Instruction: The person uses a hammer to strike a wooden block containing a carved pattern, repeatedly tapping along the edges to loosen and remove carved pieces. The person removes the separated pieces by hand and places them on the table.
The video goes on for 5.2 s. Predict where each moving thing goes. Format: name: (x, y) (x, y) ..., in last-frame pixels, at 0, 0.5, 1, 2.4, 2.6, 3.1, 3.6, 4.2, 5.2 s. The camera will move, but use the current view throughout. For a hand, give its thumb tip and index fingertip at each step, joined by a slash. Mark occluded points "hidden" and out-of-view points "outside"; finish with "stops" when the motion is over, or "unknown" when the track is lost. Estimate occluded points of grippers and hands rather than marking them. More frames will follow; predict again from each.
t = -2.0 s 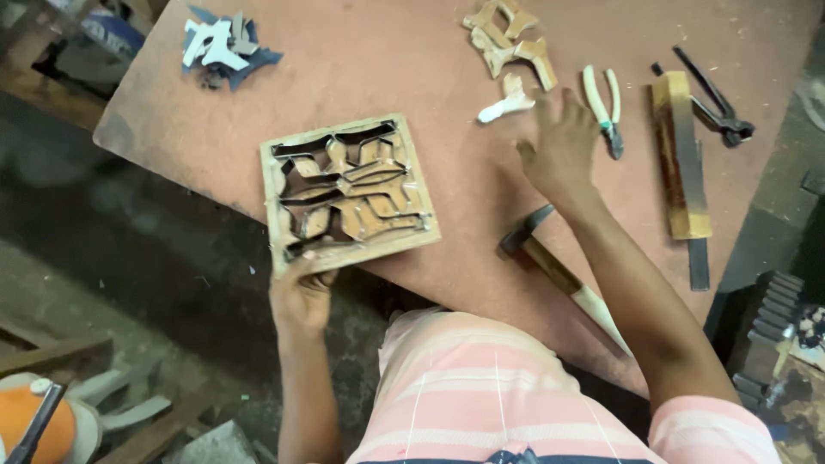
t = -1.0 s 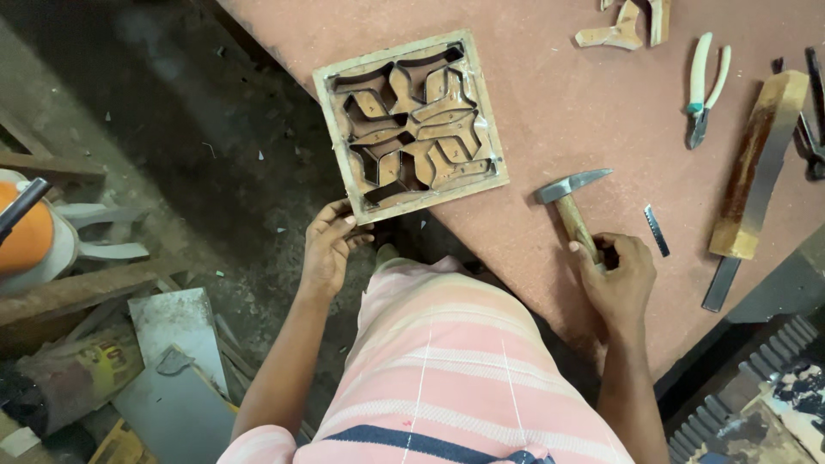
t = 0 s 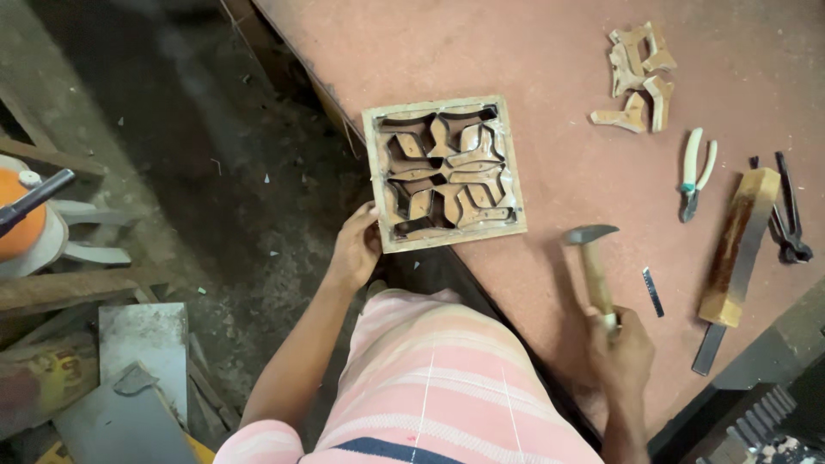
square wooden block with patterned metal blades: (445, 173) (451, 173) (444, 173) (456, 161) (456, 163) (456, 155) (445, 155) (452, 103) (473, 99)
hammer with wooden handle: (597, 277) (631, 285) (699, 336) (577, 263) (605, 263) (648, 266) (595, 262) (533, 232) (484, 208)
small carved wooden piece: (486, 215) (493, 217) (487, 215) (508, 206) (509, 205) (510, 199) (497, 199) hidden hidden
left hand: (372, 206)/(386, 200) (374, 191)/(391, 194) (311, 191)/(343, 182) (425, 186)/(418, 182) (429, 183)/(421, 174) (430, 182)/(423, 175) (411, 169)/(410, 160) (389, 73)/(382, 89) (417, 48)/(408, 76)
right hand: (595, 304)/(606, 307) (580, 315)/(586, 313) (616, 323)/(624, 326) (556, 284)/(547, 288) (572, 285)/(562, 292) (593, 293)/(576, 299) (560, 285)/(556, 291) (525, 259)/(538, 257) (507, 235)/(523, 221)

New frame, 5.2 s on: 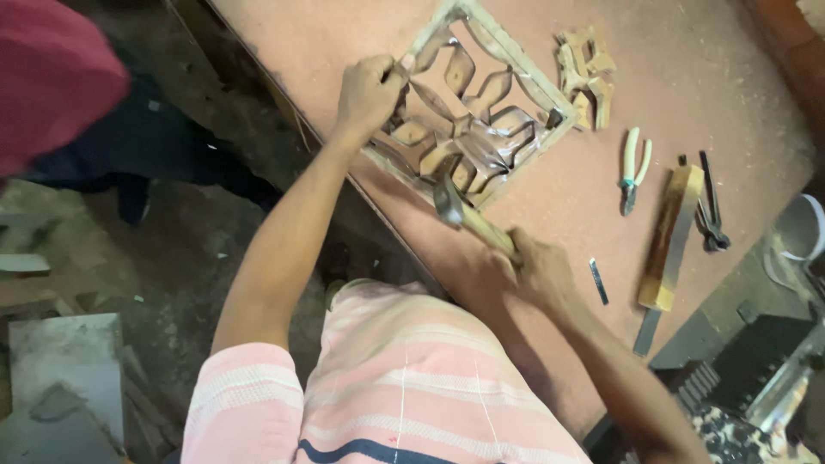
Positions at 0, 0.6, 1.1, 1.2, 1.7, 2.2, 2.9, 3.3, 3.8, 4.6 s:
square wooden block with patterned metal blades: (462, 111) (457, 131) (444, 123) (449, 125) (381, 123) (340, 163) (425, 130) (410, 122) (434, 172) (440, 166)
hammer with wooden handle: (485, 232) (564, 258) (579, 237) (577, 240) (595, 277) (651, 272) (651, 272) (608, 277) (700, 315) (586, 260)
small carved wooden piece: hidden hidden hidden hidden (483, 177) (472, 183) (589, 75) stops
left hand: (407, 57)/(395, 85) (431, 147)/(405, 128) (431, 155)/(413, 145) (436, 153)/(418, 142) (326, 138)/(322, 125) (278, 177)/(276, 153) (314, 109)/(295, 94) (339, 168)/(324, 160) (365, 226)/(367, 218) (397, 177)/(400, 165)
right hand: (495, 251)/(510, 237) (537, 255)/(520, 269) (526, 250)/(517, 265) (520, 249)/(512, 264) (558, 300)/(580, 287) (496, 208)/(493, 182) (572, 262)/(587, 257) (567, 302)/(588, 301) (604, 277)/(605, 292) (540, 269)/(536, 261)

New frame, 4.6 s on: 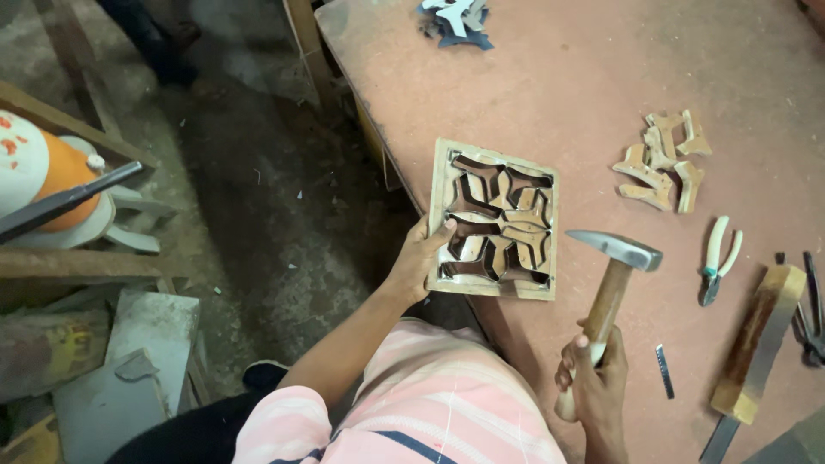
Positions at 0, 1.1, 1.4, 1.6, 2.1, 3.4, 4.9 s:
square wooden block with patterned metal blades: (495, 220) (487, 210) (489, 214) (488, 213) (487, 216) (509, 177) (556, 131)
hammer with wooden handle: (603, 307) (617, 272) (693, 265) (628, 277) (616, 276) (608, 303) (584, 315)
left hand: (454, 223)/(458, 213) (464, 227)/(458, 202) (466, 229)/(460, 196) (469, 230)/(462, 196) (469, 235)/(460, 199) (519, 264)/(505, 226) (501, 185)/(510, 161)
right hand: (578, 333)/(576, 325) (564, 310)/(554, 318) (600, 319)/(583, 320) (562, 316)/(554, 324) (554, 318)/(546, 318) (597, 324)/(581, 332) (581, 312)/(582, 311)

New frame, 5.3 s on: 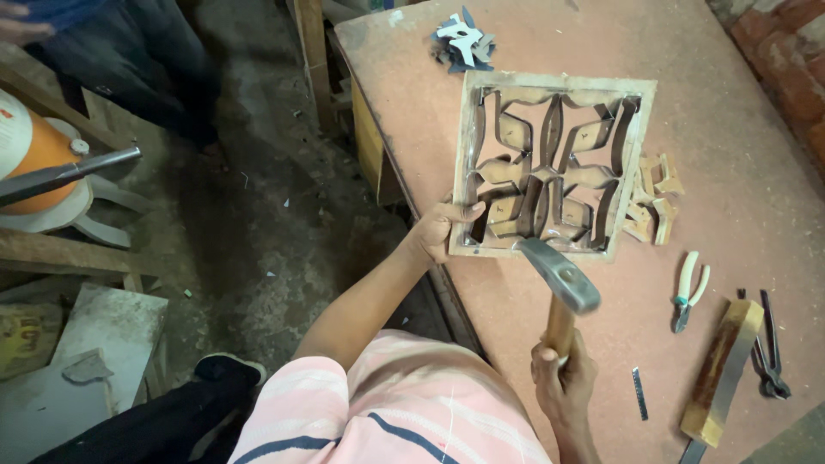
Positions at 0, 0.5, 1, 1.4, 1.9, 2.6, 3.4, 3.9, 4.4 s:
square wooden block with patterned metal blades: (549, 165) (555, 164) (555, 152) (562, 178) (544, 210) (549, 223) (560, 224) (538, 214) (539, 228)
hammer with wooden handle: (559, 325) (573, 335) (533, 286) (561, 319) (553, 310) (565, 309) (569, 309) (654, 355) (591, 371)
left hand: (481, 206)/(490, 182) (477, 202)/(491, 182) (485, 200)/(499, 171) (484, 200)/(500, 188) (492, 205)/(512, 206) (500, 208)/(519, 202) (506, 213)/(523, 206) (510, 211)/(525, 196) (470, 189)/(508, 192)
right hand: (545, 342)/(544, 338) (552, 343)/(551, 345) (527, 323)/(533, 328) (544, 323)/(551, 326) (545, 330)/(561, 325) (561, 323)/(583, 318) (565, 329)/(586, 323) (621, 356)/(616, 354) (577, 329)/(600, 315)

